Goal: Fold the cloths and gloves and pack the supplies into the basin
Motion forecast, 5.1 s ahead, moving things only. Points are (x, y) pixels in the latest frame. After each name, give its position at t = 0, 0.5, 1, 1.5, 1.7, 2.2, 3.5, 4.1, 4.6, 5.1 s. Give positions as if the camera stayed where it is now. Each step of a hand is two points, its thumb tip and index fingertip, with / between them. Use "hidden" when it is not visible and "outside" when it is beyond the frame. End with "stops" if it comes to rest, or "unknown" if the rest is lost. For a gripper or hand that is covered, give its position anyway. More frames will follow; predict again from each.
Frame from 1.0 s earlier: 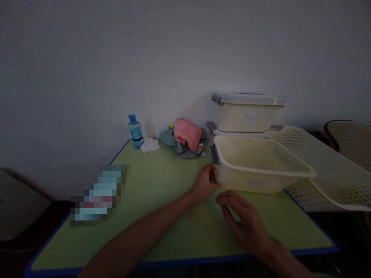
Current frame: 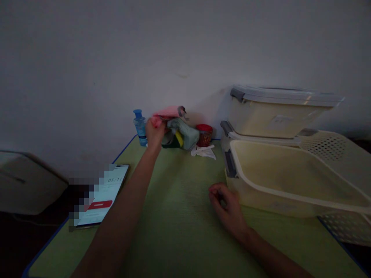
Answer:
pink cloth with grey trim: (166, 114) (169, 116) (175, 124) (190, 189) (188, 188) (194, 187) (185, 190) (180, 175) (174, 177) (180, 226)
left hand: (165, 122)/(163, 119) (162, 118)/(164, 120) (168, 128)/(173, 131) (190, 181)/(187, 177) (184, 172)/(179, 172) (193, 196)/(195, 187) (141, 155)/(147, 155) (128, 133)/(136, 133) (83, 171)/(101, 162) (136, 265)/(146, 242)
right hand: (212, 193)/(210, 195) (210, 193)/(209, 194) (205, 193)/(203, 184) (202, 196)/(197, 180) (203, 197)/(195, 192) (199, 189)/(196, 184) (218, 188)/(207, 186) (225, 152)/(215, 157) (259, 210)/(227, 205) (227, 259)/(215, 252)

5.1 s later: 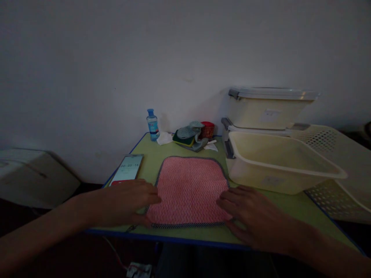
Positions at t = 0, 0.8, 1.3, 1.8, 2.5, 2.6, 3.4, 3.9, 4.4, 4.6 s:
left hand: (160, 211)/(165, 200) (186, 170)/(190, 159) (190, 168)/(189, 155) (188, 168)/(186, 157) (181, 166)/(175, 155) (179, 165)/(174, 155) (191, 175)/(192, 164) (183, 173)/(184, 162) (180, 178)/(181, 166) (180, 178)/(181, 166)
right hand: (227, 211)/(218, 208) (187, 168)/(185, 159) (190, 166)/(192, 157) (197, 169)/(198, 159) (200, 168)/(204, 158) (201, 167)/(205, 158) (196, 176)/(193, 164) (202, 176)/(201, 164) (201, 181)/(199, 169) (202, 180)/(199, 169)

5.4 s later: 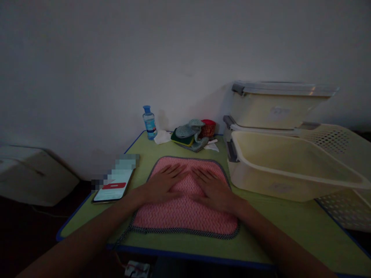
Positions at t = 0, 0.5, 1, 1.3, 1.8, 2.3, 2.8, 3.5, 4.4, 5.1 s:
pink cloth with grey trim: (186, 195) (187, 196) (187, 193) (185, 197) (186, 183) (182, 201) (183, 186) (184, 175) (184, 197) (187, 212)
left hand: (182, 193)/(189, 172) (179, 182)/(183, 167) (168, 167)/(170, 156) (166, 164)/(164, 151) (146, 149)/(147, 124) (148, 178)/(151, 174) (149, 142)/(151, 141) (149, 150)/(149, 149) (134, 215)/(143, 218) (129, 232)/(134, 240)
right hand: (190, 197)/(190, 172) (194, 188)/(192, 170) (208, 171)/(207, 156) (208, 172)/(201, 162) (226, 145)/(217, 143) (228, 180)/(224, 183) (229, 152)/(223, 156) (225, 154)/(221, 158) (240, 237)/(223, 235) (254, 267)/(238, 266)

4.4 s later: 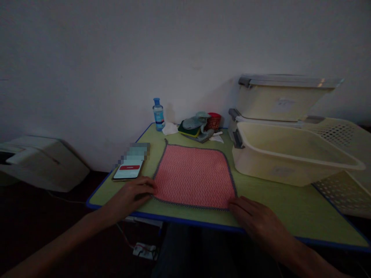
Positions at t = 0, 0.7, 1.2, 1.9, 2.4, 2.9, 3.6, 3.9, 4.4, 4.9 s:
pink cloth with grey trim: (193, 177) (197, 187) (196, 174) (196, 171) (196, 171) (194, 170) (195, 169) (194, 169) (189, 169) (186, 167)
left hand: (150, 190)/(157, 194) (148, 201)/(151, 208) (166, 158)/(167, 161) (169, 153)/(169, 155) (166, 152)/(167, 153) (168, 153)/(168, 151) (202, 172)/(206, 159) (203, 173)/(206, 159) (188, 172)/(197, 159) (217, 163)/(220, 167)
right hand: (242, 208)/(227, 208) (253, 225)/(240, 226) (229, 166)/(224, 166) (225, 164)/(220, 166) (225, 166)/(218, 165) (225, 164)/(218, 161) (206, 176)/(203, 162) (206, 176)/(204, 162) (223, 168)/(211, 166) (231, 180)/(219, 182)

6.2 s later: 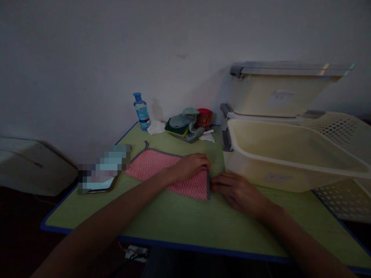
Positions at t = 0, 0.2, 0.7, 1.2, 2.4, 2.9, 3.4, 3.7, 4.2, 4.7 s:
pink cloth with grey trim: (170, 173) (171, 172) (170, 172) (171, 172) (171, 171) (177, 175) (174, 174) (174, 173) (174, 173) (176, 165)
left hand: (208, 167)/(209, 170) (208, 168)/(208, 170) (210, 179)/(209, 173) (220, 196)/(213, 166) (221, 196)/(210, 164) (179, 172)/(178, 154) (176, 168)/(176, 154) (165, 161)/(163, 149) (165, 160)/(163, 148) (169, 152)/(169, 141)
right hand: (218, 188)/(207, 191) (218, 188)/(208, 191) (219, 189)/(209, 190) (217, 189)/(208, 190) (215, 188)/(209, 191) (221, 185)/(213, 191) (176, 176)/(176, 159) (175, 178)/(177, 160) (183, 186)/(180, 165) (190, 187)/(194, 190)

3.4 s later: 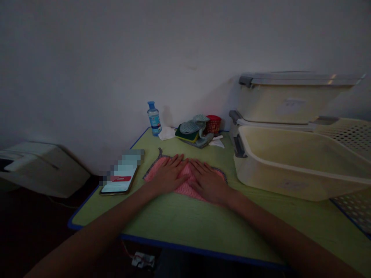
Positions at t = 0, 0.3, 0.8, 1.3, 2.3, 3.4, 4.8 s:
pink cloth with grey trim: (185, 178) (185, 177) (185, 178) (187, 170) (188, 170) (193, 193) (197, 202)
left hand: (187, 173)/(186, 158) (176, 165)/(173, 154) (176, 165)/(173, 153) (179, 157)/(179, 146) (185, 158)/(173, 148) (198, 179)/(197, 157) (195, 169)/(190, 154)
right hand: (187, 181)/(187, 164) (187, 182)/(188, 164) (196, 191)/(192, 170) (202, 191)/(206, 194) (217, 203)/(211, 201) (194, 242)/(193, 245) (199, 155)/(197, 153)

